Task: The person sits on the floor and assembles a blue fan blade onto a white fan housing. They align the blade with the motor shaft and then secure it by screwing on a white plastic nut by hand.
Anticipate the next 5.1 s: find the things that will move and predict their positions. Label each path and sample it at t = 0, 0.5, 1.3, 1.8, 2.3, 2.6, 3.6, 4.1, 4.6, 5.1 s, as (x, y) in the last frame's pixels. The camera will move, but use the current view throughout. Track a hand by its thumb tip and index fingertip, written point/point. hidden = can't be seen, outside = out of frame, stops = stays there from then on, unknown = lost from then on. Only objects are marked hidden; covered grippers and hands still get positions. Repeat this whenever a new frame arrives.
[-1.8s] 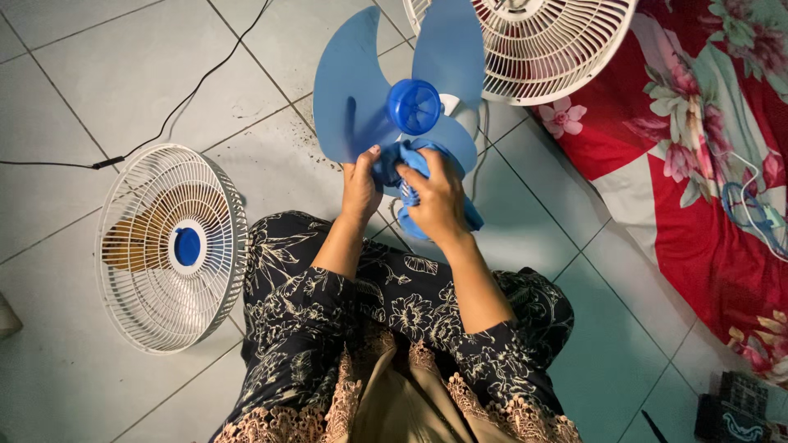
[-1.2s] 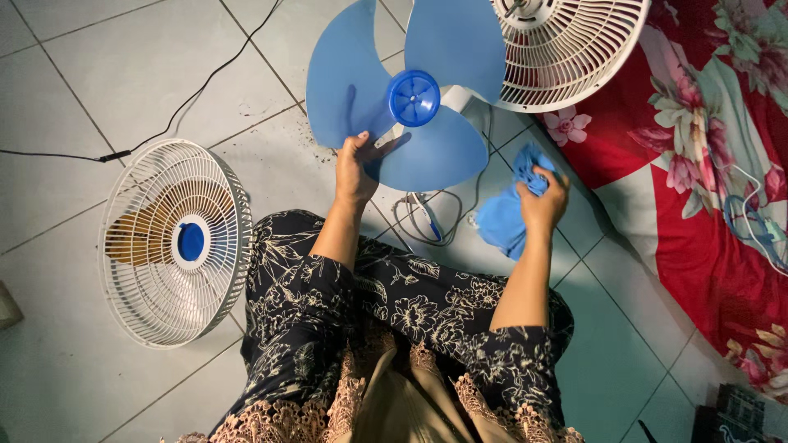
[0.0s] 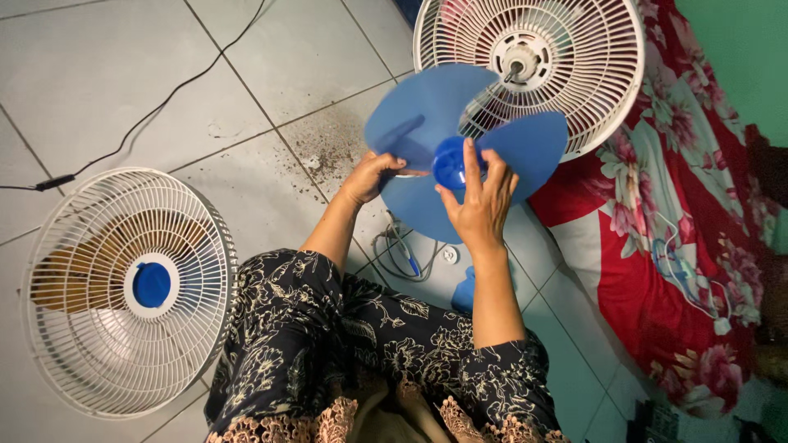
blue three-blade fan propeller: (457, 161) (505, 109) (516, 81) (519, 81) (523, 75) (524, 81) (522, 91) (516, 78) (522, 72) (528, 70)
left hand: (399, 162)/(413, 133) (411, 146)/(396, 107) (411, 145)/(407, 121) (412, 145)/(407, 122) (411, 144)/(406, 122) (411, 142)/(406, 120) (402, 134)/(396, 114) stops
right hand: (438, 190)/(467, 142) (476, 125)/(528, 93) (483, 94)/(538, 61) (487, 98)/(542, 62) (487, 91)/(548, 65) (495, 102)/(531, 58) (526, 93)/(548, 81) (527, 93)/(530, 61) (544, 84)/(547, 75) (550, 92)/(544, 60)

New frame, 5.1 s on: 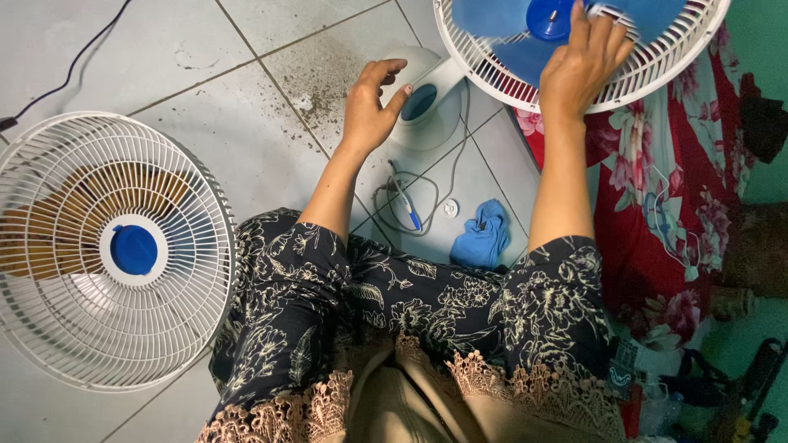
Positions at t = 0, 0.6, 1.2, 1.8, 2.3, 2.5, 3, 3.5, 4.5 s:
right hand: (573, 48)/(576, 9) (567, 53)/(573, 10) (530, 80)/(532, 66) (543, 68)/(544, 64) (540, 63)/(557, 23) (541, 57)/(563, 0) (540, 66)/(550, 55) (536, 50)/outside (533, 58)/(558, 3)

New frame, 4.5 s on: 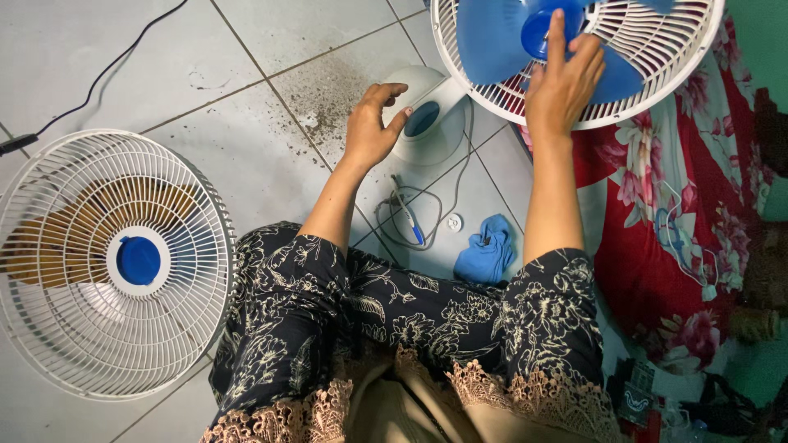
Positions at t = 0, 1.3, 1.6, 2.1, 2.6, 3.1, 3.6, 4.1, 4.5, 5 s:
blue three-blade fan propeller: (549, 32) (537, 43) stops
white plastic nut: (454, 223) (454, 223) (458, 221) (476, 181) (460, 157) (458, 142) (454, 137) (452, 136) (453, 134) (536, 70)
left hand: (408, 113)/(404, 89) (406, 119)/(402, 96) (406, 121)/(402, 99) (418, 144)/(419, 120) (446, 168)/(451, 154) (440, 153)/(445, 143) (439, 146)/(444, 139) (437, 145)/(442, 138) (437, 143)/(443, 133) (429, 134)/(432, 126)
right hand: (538, 71)/(561, 18) (456, 213)/(462, 189) (440, 235)/(447, 201) (478, 184)/(461, 170) (468, 165)/(465, 153) (445, 160)/(463, 139) (446, 155)/(466, 140) (449, 155)/(469, 139) (455, 152)/(465, 131) (524, 85)/(547, 73)

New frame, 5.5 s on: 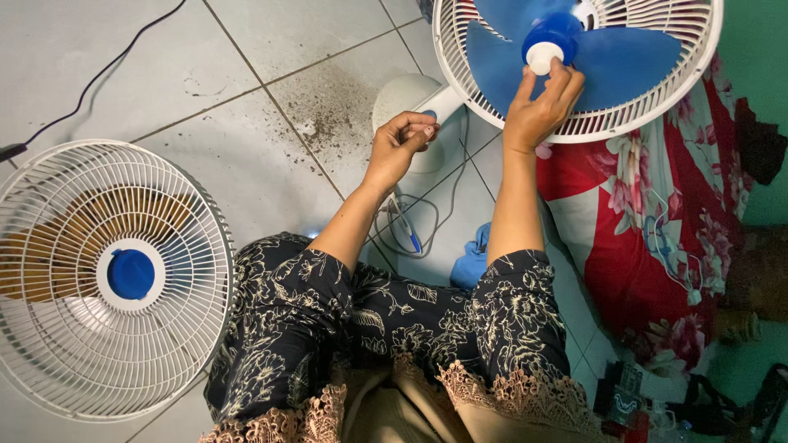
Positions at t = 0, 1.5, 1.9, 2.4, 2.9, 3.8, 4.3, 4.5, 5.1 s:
blue three-blade fan propeller: (552, 41) (552, 41) (558, 44) (575, 51) stops
white fan housing with rear grille and stand: (561, 54) (608, 41) (601, 48) (632, 60) (628, 57) (621, 55) stops
left hand: (429, 131)/(432, 122) outside outside outside outside outside stops
right hand: (528, 67)/(552, 63) (528, 62)/(550, 47) (526, 68)/(549, 63) (543, 57)/(545, 71) (530, 67)/(546, 73) (530, 69)/(549, 69) (566, 62)/(521, 69) (537, 75)/(559, 77) (537, 56)/(539, 83)

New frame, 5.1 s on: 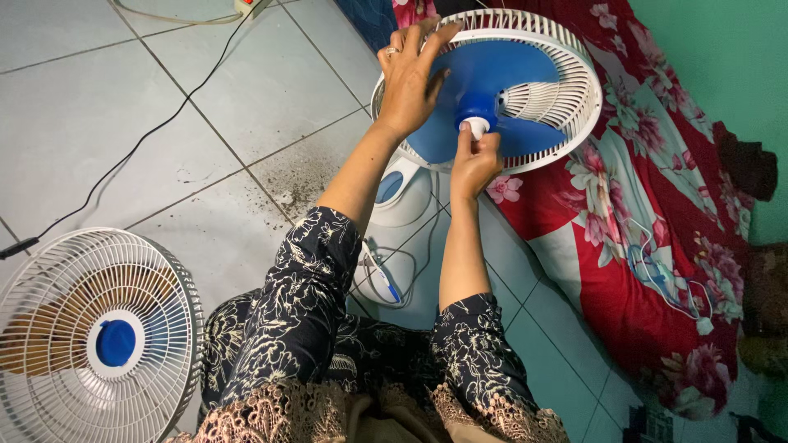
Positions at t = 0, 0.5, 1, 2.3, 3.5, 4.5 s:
right hand: (465, 123)/(474, 142) (461, 143)/(479, 125) (469, 125)/(473, 143) (483, 124)/(463, 141) (480, 127)/(490, 128) (479, 128)/(477, 138)

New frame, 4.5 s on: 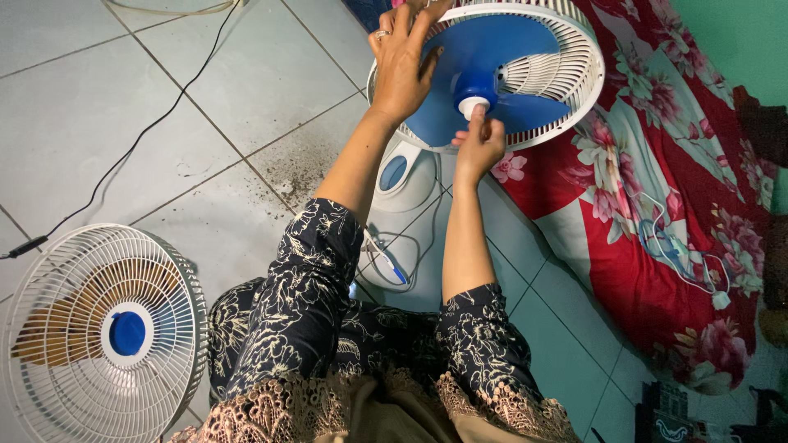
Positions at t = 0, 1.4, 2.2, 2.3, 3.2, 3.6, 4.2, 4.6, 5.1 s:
left hand: (437, 52)/(436, 11) (431, 42)/(451, 8) (413, 46)/(452, 3) (413, 47)/(451, 3) (412, 43)/(451, 1) (411, 47)/(452, 5) (412, 43)/outside (413, 42)/(450, 4) (412, 44)/(449, 6)
right hand: (479, 105)/(478, 116) (476, 111)/(494, 110) (483, 106)/(490, 106) (487, 106)/(492, 109) (474, 109)/(483, 110) (498, 97)/(469, 107) (480, 119)/(494, 119) (467, 114)/(480, 103) (495, 95)/(474, 97)

